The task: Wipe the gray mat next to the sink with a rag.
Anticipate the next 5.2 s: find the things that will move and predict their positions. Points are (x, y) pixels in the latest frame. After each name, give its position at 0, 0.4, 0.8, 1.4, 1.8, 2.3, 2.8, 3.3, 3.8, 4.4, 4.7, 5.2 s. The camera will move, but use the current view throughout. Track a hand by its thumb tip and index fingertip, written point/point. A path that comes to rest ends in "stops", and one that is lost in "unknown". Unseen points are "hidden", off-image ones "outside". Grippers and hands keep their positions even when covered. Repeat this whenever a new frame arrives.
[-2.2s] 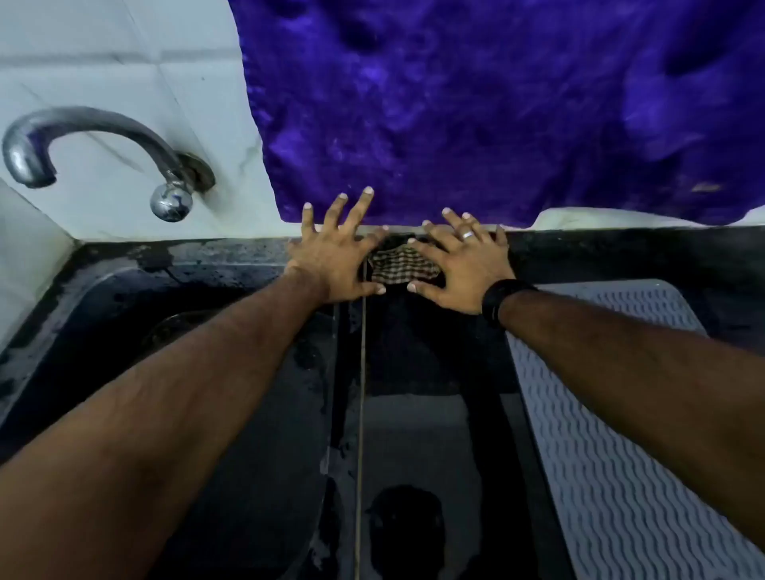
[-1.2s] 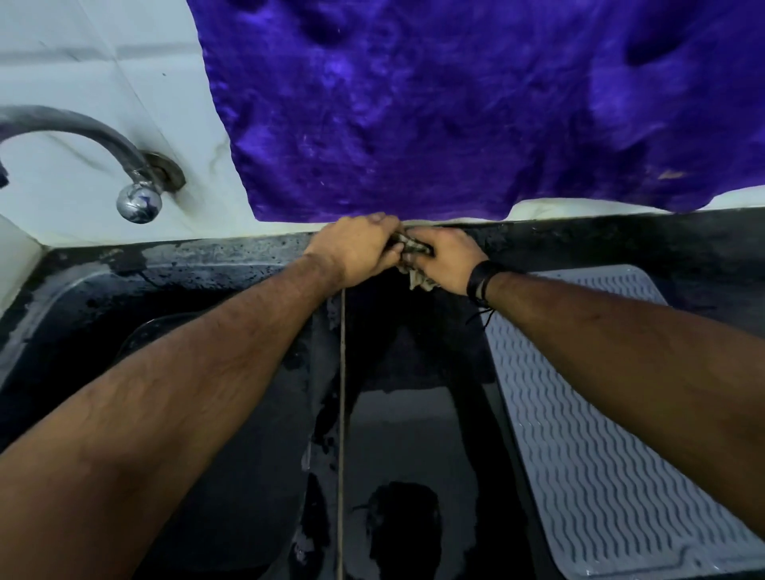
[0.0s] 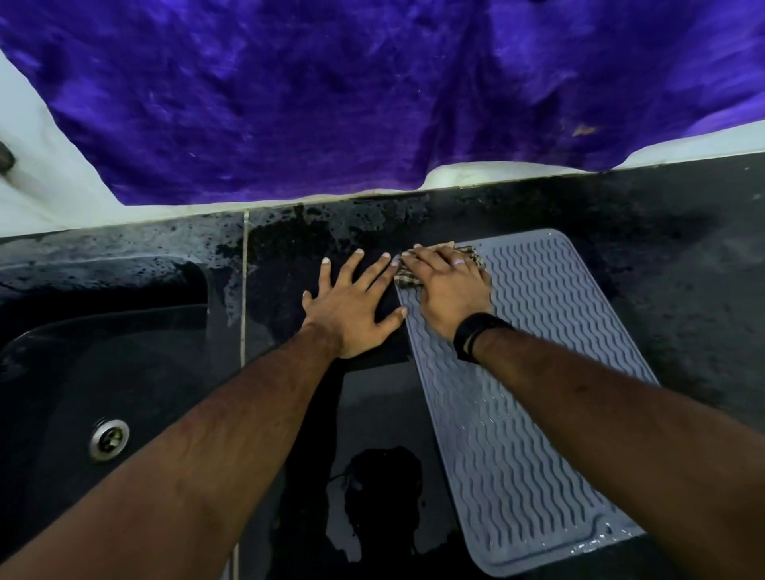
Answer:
brown checkered rag: (435, 262) (428, 255) (424, 257) (432, 275) (432, 275) (432, 273) (434, 273) (433, 282) (431, 284) (441, 309) (433, 291) (441, 297)
left hand: (409, 307)/(393, 257) (413, 309)/(391, 260) (414, 311)/(391, 261) (414, 311)/(394, 257) (420, 320)/(393, 260) (391, 290)/(391, 263) (389, 286)/(388, 255) (390, 287)/(389, 256) (392, 289)/(392, 257) (389, 286)/(396, 257) (390, 288)/(395, 258) (395, 280)/(392, 260)
right hand: (419, 293)/(408, 256) (420, 285)/(400, 246) (419, 288)/(406, 252) (427, 312)/(406, 282) (423, 311)/(403, 280) (426, 301)/(403, 272) (435, 300)/(405, 269) (427, 305)/(400, 273) (428, 310)/(398, 279) (440, 339)/(412, 312) (433, 318)/(403, 287) (423, 337)/(413, 301)

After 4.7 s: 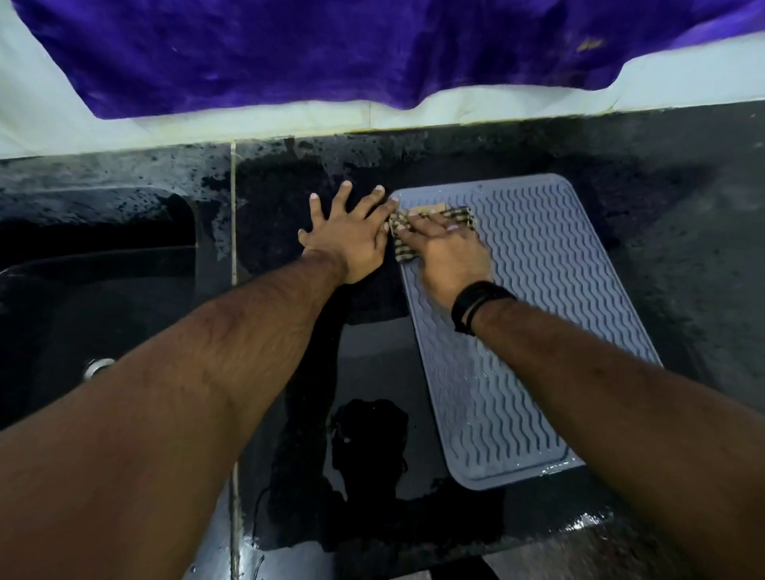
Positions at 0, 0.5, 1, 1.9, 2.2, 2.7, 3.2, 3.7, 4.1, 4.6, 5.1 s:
brown checkered rag: (429, 228) (437, 233) (434, 238) (444, 245) (442, 253) (442, 259) (445, 269) (439, 279) (440, 283) (436, 270) (440, 284)
right hand: (428, 255)/(399, 225) (418, 273)/(408, 239) (401, 267)/(401, 217) (420, 271)/(417, 246) (420, 283)/(416, 258) (424, 287)/(419, 264) (423, 293)/(419, 270) (416, 305)/(412, 284) (417, 316)/(413, 291) (414, 300)/(410, 276) (419, 314)/(411, 290)

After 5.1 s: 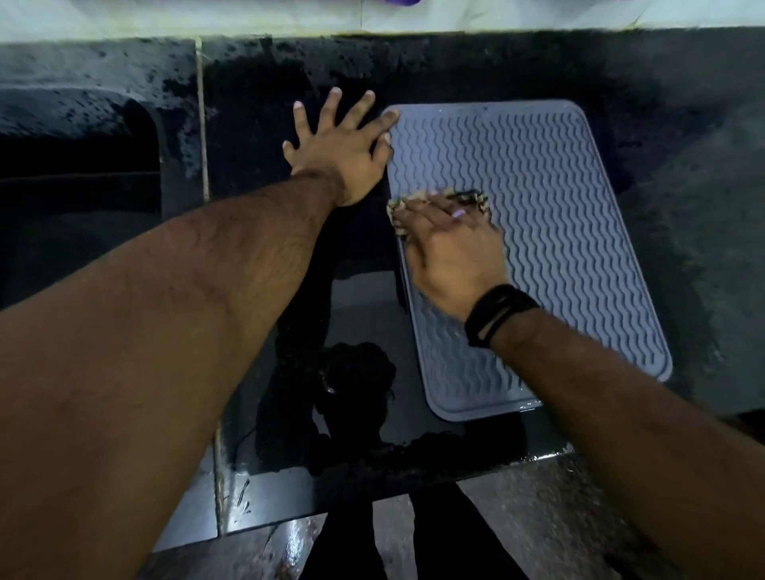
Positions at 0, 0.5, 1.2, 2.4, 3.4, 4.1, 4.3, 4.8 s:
brown checkered rag: (438, 212) (435, 207) (455, 264) (464, 349) (462, 297) (492, 419) (525, 389) (474, 122)
right hand: (413, 243)/(405, 219) (408, 235)/(400, 210) (431, 298)/(423, 272) (442, 382)/(433, 354) (431, 319)/(424, 288) (471, 472)/(453, 437) (518, 410)/(494, 376) (471, 123)/(467, 104)

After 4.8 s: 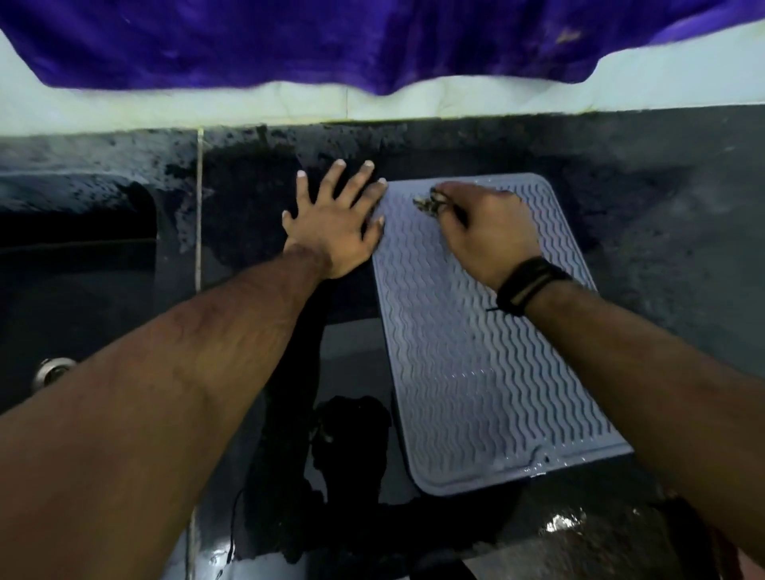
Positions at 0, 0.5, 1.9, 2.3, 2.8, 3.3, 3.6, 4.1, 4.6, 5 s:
brown checkered rag: (445, 203) (433, 194) (429, 206) (430, 207) (433, 214) (432, 211) (429, 193) (426, 193) (435, 193) (434, 196)
right hand: (442, 205)/(438, 187) (405, 216)/(403, 179) (412, 226)/(404, 202) (408, 229)/(403, 209) (408, 237)/(405, 215) (407, 236)/(403, 218) (405, 210)/(402, 189) (402, 210)/(395, 188) (411, 211)/(403, 188) (409, 209)/(402, 189)

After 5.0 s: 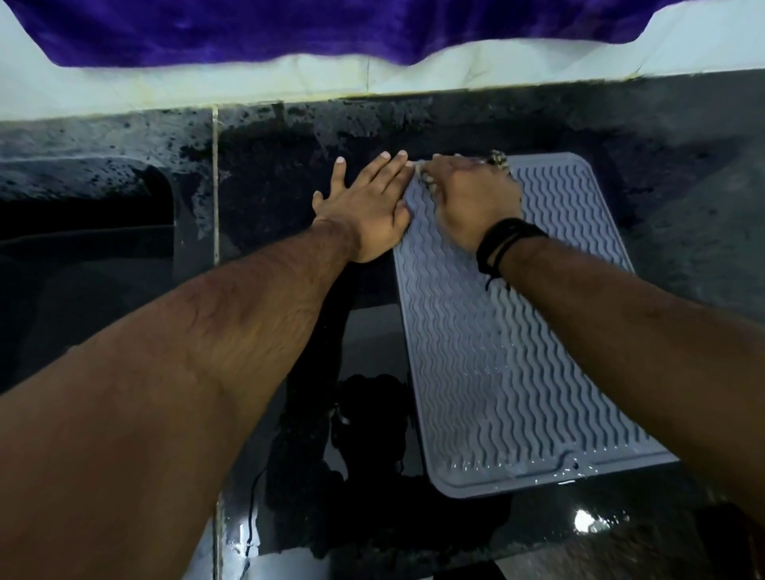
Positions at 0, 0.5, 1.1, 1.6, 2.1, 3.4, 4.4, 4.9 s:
brown checkered rag: (464, 173) (461, 168) (458, 179) (464, 195) (468, 202) (487, 273) (480, 258) (486, 256)
right hand: (437, 189)/(428, 167) (442, 185)/(427, 162) (433, 202)/(423, 177) (439, 220)/(428, 192) (443, 225)/(431, 200) (460, 307)/(447, 280) (457, 287)/(440, 261) (459, 278)/(440, 251)

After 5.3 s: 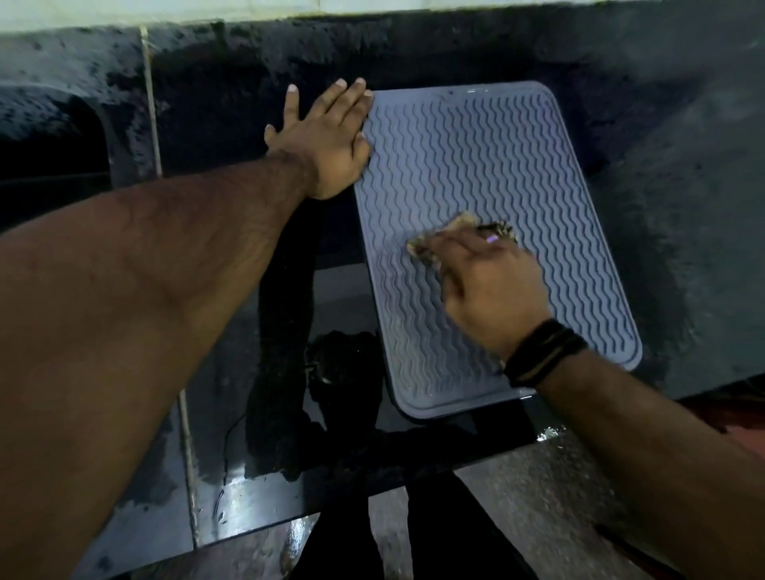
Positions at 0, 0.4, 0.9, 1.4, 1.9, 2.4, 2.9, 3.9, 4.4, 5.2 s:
brown checkered rag: (460, 239) (461, 241) (453, 225) (471, 269) (474, 267) (473, 273) (498, 324) (502, 353) (512, 368) (456, 92)
left hand: (363, 135)/(364, 93) (362, 135)/(364, 94) (363, 135)/(363, 94) (361, 133)/(363, 92) (361, 135)/(363, 94) (362, 135)/(364, 94) (360, 134)/(363, 93) (360, 134)/(361, 93) (362, 133)/(363, 90) (373, 121)/(364, 92)
right hand: (444, 271)/(428, 242) (436, 286)/(421, 258) (420, 255)/(411, 229) (453, 310)/(433, 280) (452, 307)/(434, 278) (446, 312)/(428, 273) (486, 350)/(458, 315) (491, 401)/(458, 360) (509, 402)/(461, 363) (431, 114)/(415, 79)

